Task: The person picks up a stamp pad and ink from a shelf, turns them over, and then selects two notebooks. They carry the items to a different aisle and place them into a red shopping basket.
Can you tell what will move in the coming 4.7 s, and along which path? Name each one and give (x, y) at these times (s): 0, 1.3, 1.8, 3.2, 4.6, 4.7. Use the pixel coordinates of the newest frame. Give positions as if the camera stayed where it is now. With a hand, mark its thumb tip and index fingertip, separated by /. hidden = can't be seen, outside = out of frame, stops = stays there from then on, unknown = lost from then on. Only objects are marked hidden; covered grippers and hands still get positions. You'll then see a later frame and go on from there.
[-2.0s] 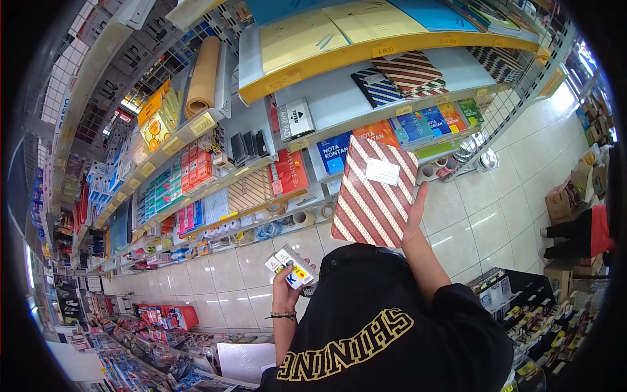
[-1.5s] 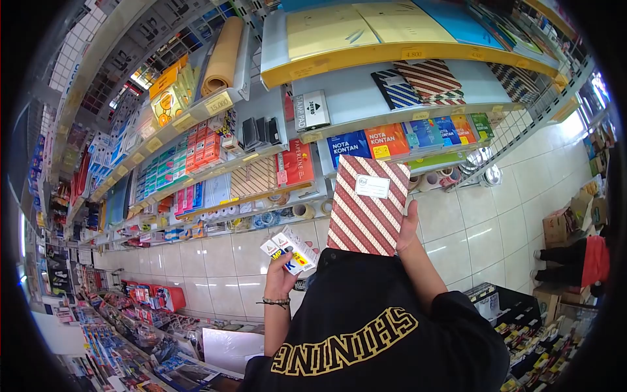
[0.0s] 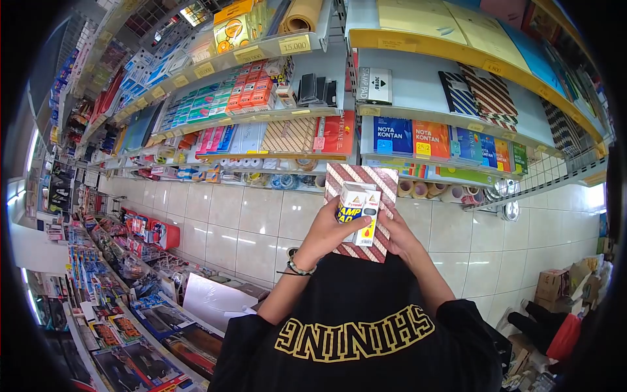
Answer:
red and cream striped notebook: (361, 212) (356, 219) (329, 224) (335, 222) (362, 204) (361, 205)
pair of stamp pad ink boxes: (358, 213) (359, 218) (327, 220) (330, 219) (363, 202) (364, 202)
left hand: (368, 218)/(358, 204) (335, 211)/(318, 203) (306, 223)/(303, 214) (301, 221)/(304, 210) (296, 275)/(294, 274) (286, 277)/(281, 274)
right hand: (376, 211)/(371, 199) (383, 203)/(379, 195) (346, 203)/(348, 194) (354, 187)/(354, 183) (387, 183)/(377, 179) (386, 184)/(376, 181)

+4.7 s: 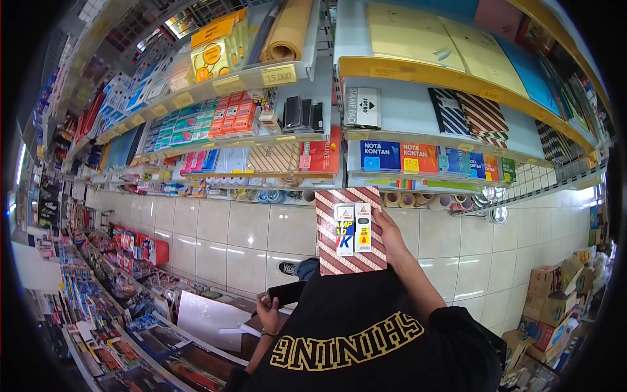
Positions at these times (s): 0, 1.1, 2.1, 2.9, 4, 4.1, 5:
pair of stamp pad ink boxes: (354, 228) (354, 230) (352, 231) (350, 235) (349, 232) (352, 234) (343, 238)
left hand: (279, 299)/(274, 296) (296, 310)/(300, 293) (310, 315)/(309, 302) (323, 290)/(318, 278) (323, 229)/(333, 223) (330, 230)/(338, 223) (319, 235)/(326, 224)

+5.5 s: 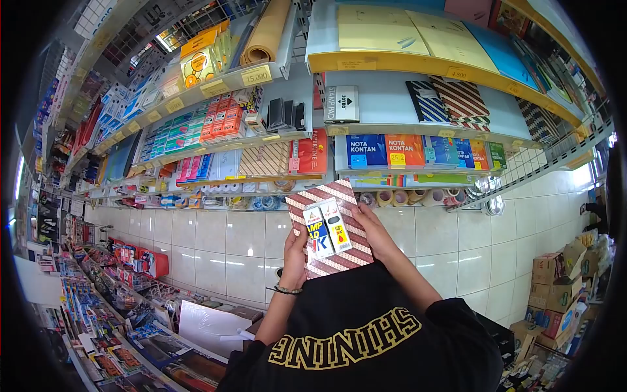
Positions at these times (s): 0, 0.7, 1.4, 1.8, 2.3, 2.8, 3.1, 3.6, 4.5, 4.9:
red and cream striped notebook: (329, 229) (330, 231) (331, 231) (333, 231) (310, 230) (299, 236) (298, 238) (294, 243) (295, 232) (308, 228)
brown and cream striped notebook: (461, 103) (461, 103) (461, 103) (461, 103) (461, 103) (459, 101) (462, 98) (467, 102) (491, 142) (383, 202)
pair of stamp pad ink boxes: (326, 229) (329, 231) (330, 231) (330, 233) (307, 229) (294, 234) (296, 237) (290, 242) (292, 231) (305, 228)
left hand: (302, 228)/(309, 221) (303, 229)/(312, 222) (303, 230)/(316, 228) (304, 228)/(317, 228) (282, 228)/(296, 227) (272, 238)/(286, 234) (270, 242)/(282, 236) (267, 246)/(279, 240) (266, 233)/(279, 226) (279, 227)/(291, 221)
right hand: (355, 208)/(354, 205) (353, 211)/(346, 205) (353, 213)/(347, 203) (360, 213)/(354, 203) (441, 141)/(456, 135) (446, 102)/(480, 93) (451, 102)/(483, 90) (465, 108)/(486, 105) (507, 157)/(503, 149) (402, 216)/(406, 202)

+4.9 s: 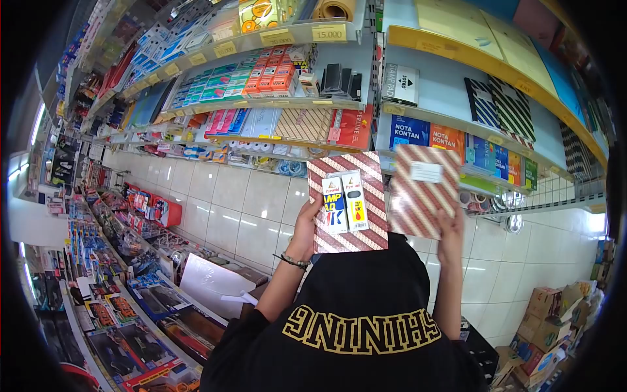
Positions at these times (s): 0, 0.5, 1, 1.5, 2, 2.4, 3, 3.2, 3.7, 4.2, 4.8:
red and cream striped notebook: (348, 203) (350, 208) (336, 212) (285, 207) (183, 227) (159, 225) (130, 195) (123, 198) (106, 190) (106, 172) (101, 176)
brown and cream striped notebook: (424, 192) (383, 201) (338, 210) hidden hidden hidden hidden hidden hidden hidden hidden
pair of stamp pad ink boxes: (345, 202) (347, 209) (336, 213) (288, 204) (183, 225) (141, 230) (119, 195) (114, 199) (102, 192) (99, 173) (93, 172)
left hand: (318, 196)/(331, 193) (321, 202)/(331, 197) (311, 208)/(318, 199) (260, 207)/(266, 199) (171, 234)/(179, 228) (152, 231)/(158, 228) (126, 202)/(130, 200) (119, 205)/(123, 204) (103, 194)/(107, 194) (103, 176)/(106, 176) (98, 180)/(101, 180)
right hand: (442, 211)/(447, 198) (395, 213)/(390, 205) (364, 218)/(362, 207) (306, 207)/(319, 191) (187, 214)/(191, 198) (150, 238)/(133, 222) (123, 197)/(115, 197) (117, 200)/(110, 201) (104, 193)/(100, 192) (101, 173)/(97, 174) (95, 171)/(92, 174)

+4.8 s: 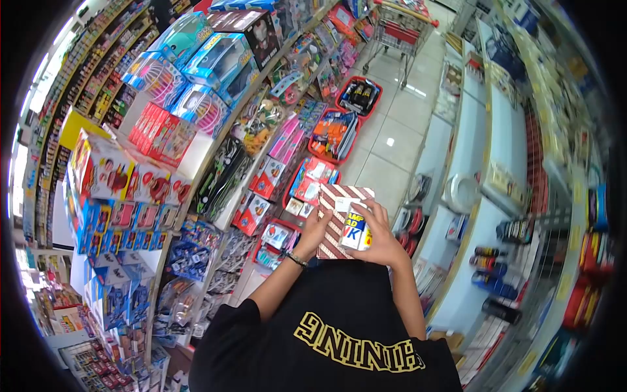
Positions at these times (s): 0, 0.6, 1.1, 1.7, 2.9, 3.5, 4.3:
red and cream striped notebook: (344, 221) (292, 174) (325, 159) (344, 174) (356, 189) (353, 191) (351, 186)
pair of stamp pad ink boxes: (357, 230) (396, 121) (360, 102) (325, 139) (320, 143) (315, 143) (321, 146)
left hand: (331, 212)/(332, 206) (277, 175)/(272, 176) (313, 165)/(312, 170) (341, 185)/(339, 189) (353, 200)/(354, 206) (350, 202)/(350, 207) (347, 196)/(347, 201)
right hand: (352, 252)/(356, 207) (395, 136)/(390, 107) (367, 108)/(351, 96) (333, 141)/(318, 136) (331, 147)/(316, 145) (320, 146)/(308, 141) (322, 147)/(313, 144)

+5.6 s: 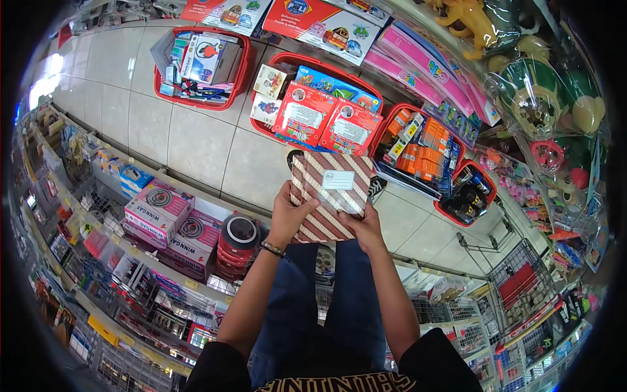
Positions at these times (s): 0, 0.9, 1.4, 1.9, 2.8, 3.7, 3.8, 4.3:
red and cream striped notebook: (336, 197) (356, 141) (352, 135) (353, 134) (322, 116) (330, 111) stops
brown and cream striped notebook: (312, 198) (301, 117) (299, 117) (300, 117) (266, 176) (303, 153) (308, 148) (322, 125)
left hand: (315, 197)/(307, 187) (290, 106)/(280, 100) (290, 105)/(272, 98) (277, 102)/(274, 98) (241, 185)/(246, 180) (280, 170)/(283, 165) (287, 165)/(290, 161) (308, 145)/(307, 148)
right hand: (340, 214)/(349, 194) (359, 156)/(366, 145) (349, 146)/(376, 142) (371, 145)/(376, 144) (341, 95)/(339, 89) (367, 148)/(365, 145) (352, 153)/(354, 147) (348, 132)/(364, 122)

